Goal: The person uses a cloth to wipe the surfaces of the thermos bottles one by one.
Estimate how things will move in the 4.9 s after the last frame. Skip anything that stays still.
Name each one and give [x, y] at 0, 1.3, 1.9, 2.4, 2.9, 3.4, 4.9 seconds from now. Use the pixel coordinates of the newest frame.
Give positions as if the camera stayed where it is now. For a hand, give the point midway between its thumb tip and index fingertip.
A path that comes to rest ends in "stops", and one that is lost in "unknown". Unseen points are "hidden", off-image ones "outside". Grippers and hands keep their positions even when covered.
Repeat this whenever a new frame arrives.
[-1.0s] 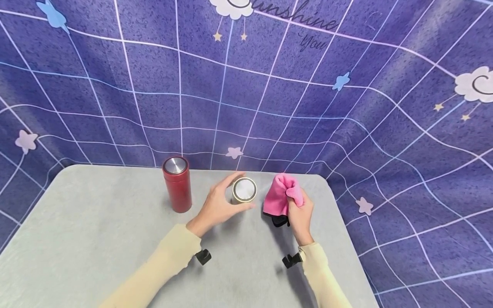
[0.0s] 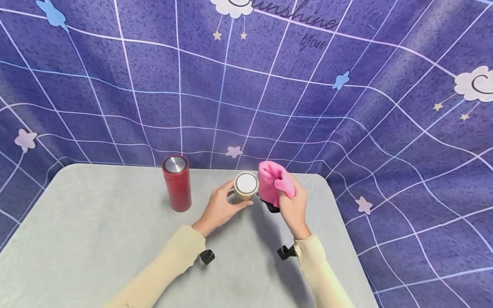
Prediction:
gold thermos bottle: [245, 189] [244, 188] [243, 185] [240, 181] [239, 174] hidden [243, 191]
pink cloth with black trim: [273, 185] [257, 180] [258, 185] [254, 190] [251, 189] [247, 182] [245, 175]
left hand: [243, 192] [243, 188] [243, 187] [238, 188] [230, 184] [232, 192] [243, 194]
right hand: [272, 179] [256, 182] [258, 188] [255, 197] [239, 201] [235, 194] [246, 176]

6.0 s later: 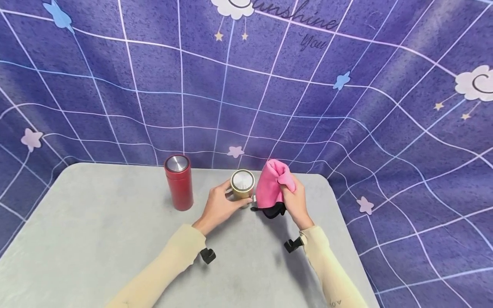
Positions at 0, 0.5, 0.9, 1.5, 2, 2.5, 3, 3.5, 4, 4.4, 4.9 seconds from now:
gold thermos bottle: [243, 188] [234, 192] [232, 184] [233, 181] [232, 181] [237, 180] [236, 180] [233, 178] [235, 181] [236, 181] [237, 184]
pink cloth with black trim: [273, 187] [275, 194] [273, 195] [272, 193] [270, 194] [267, 196] [260, 201] [255, 205] [252, 210] [255, 211] [261, 207]
left hand: [242, 190] [232, 194] [228, 186] [229, 185] [227, 185] [233, 183] [231, 183] [230, 183] [233, 186] [234, 189] [234, 191]
right hand: [275, 182] [279, 189] [277, 190] [274, 190] [269, 190] [266, 190] [264, 192] [259, 194] [259, 198] [262, 200] [264, 201]

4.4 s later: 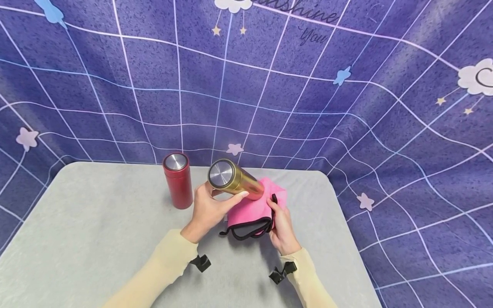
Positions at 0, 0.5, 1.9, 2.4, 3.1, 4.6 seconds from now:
gold thermos bottle: [236, 180] [236, 182] [234, 195] [234, 193] [241, 184] [255, 182]
pink cloth with black trim: [255, 209] [261, 205] [277, 199] [278, 204] [292, 206] [300, 207]
left hand: [234, 187] [234, 189] [232, 201] [231, 198] [241, 186] [252, 181]
right hand: [262, 198] [264, 198] [280, 193] [280, 199] [297, 200] [302, 200]

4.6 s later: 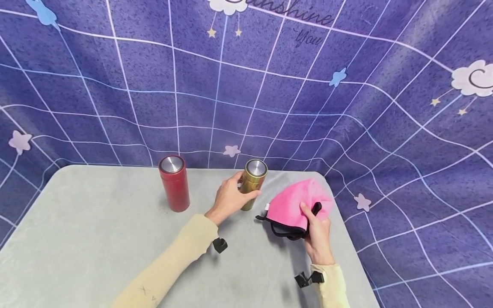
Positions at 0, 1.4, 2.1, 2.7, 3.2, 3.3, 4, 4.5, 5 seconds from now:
red thermos bottle: [175, 183] [175, 183] [175, 183] [175, 183] [174, 184] [175, 184] [172, 185] [169, 191] [172, 196]
pink cloth with black trim: [297, 208] [255, 224] [228, 208] [222, 192] [219, 184] [219, 183] [214, 183] [212, 185] [206, 185]
left hand: [249, 182] [185, 219] [153, 193] [160, 169] [167, 165] [168, 166] [165, 171] [160, 175] [162, 182]
right hand: [300, 201] [251, 224] [222, 209] [217, 193] [214, 187] [214, 186] [210, 185] [207, 188] [201, 188]

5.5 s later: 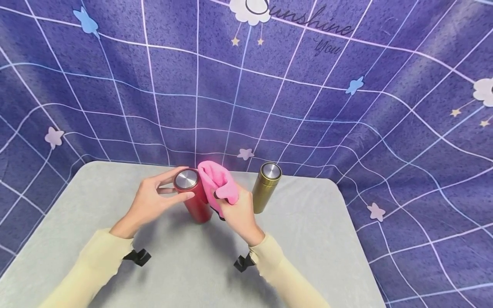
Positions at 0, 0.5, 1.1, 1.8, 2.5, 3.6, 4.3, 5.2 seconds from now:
red thermos bottle: [193, 196] [196, 194] [193, 189] [190, 183] [189, 182] [198, 190] [198, 197] [197, 200]
pink cloth with black trim: [218, 187] [217, 188] [219, 191] [220, 194] [221, 196] [222, 186] [217, 188] [207, 195]
left hand: [185, 180] [186, 178] [181, 173] [175, 169] [174, 167] [189, 168] [187, 163] [189, 162]
right hand: [212, 191] [209, 193] [211, 197] [213, 200] [215, 201] [217, 194] [211, 191] [194, 202]

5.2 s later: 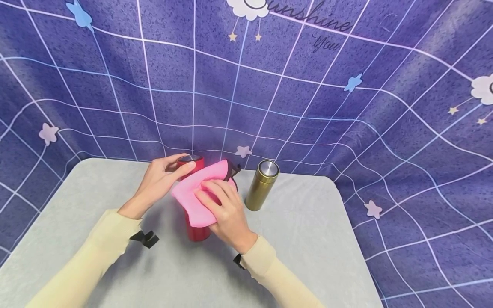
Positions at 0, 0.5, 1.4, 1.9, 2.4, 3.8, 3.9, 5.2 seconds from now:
red thermos bottle: [194, 198] [193, 198] [190, 190] [186, 187] [187, 187] [192, 198] [192, 199] [192, 203]
pink cloth with black trim: [204, 192] [201, 197] [201, 217] [202, 226] [203, 225] [201, 199] [201, 199] [214, 187]
left hand: [185, 159] [186, 160] [181, 153] [177, 150] [178, 151] [186, 165] [186, 166] [183, 168]
right hand: [191, 200] [189, 206] [185, 230] [186, 241] [187, 239] [186, 209] [185, 209] [206, 185]

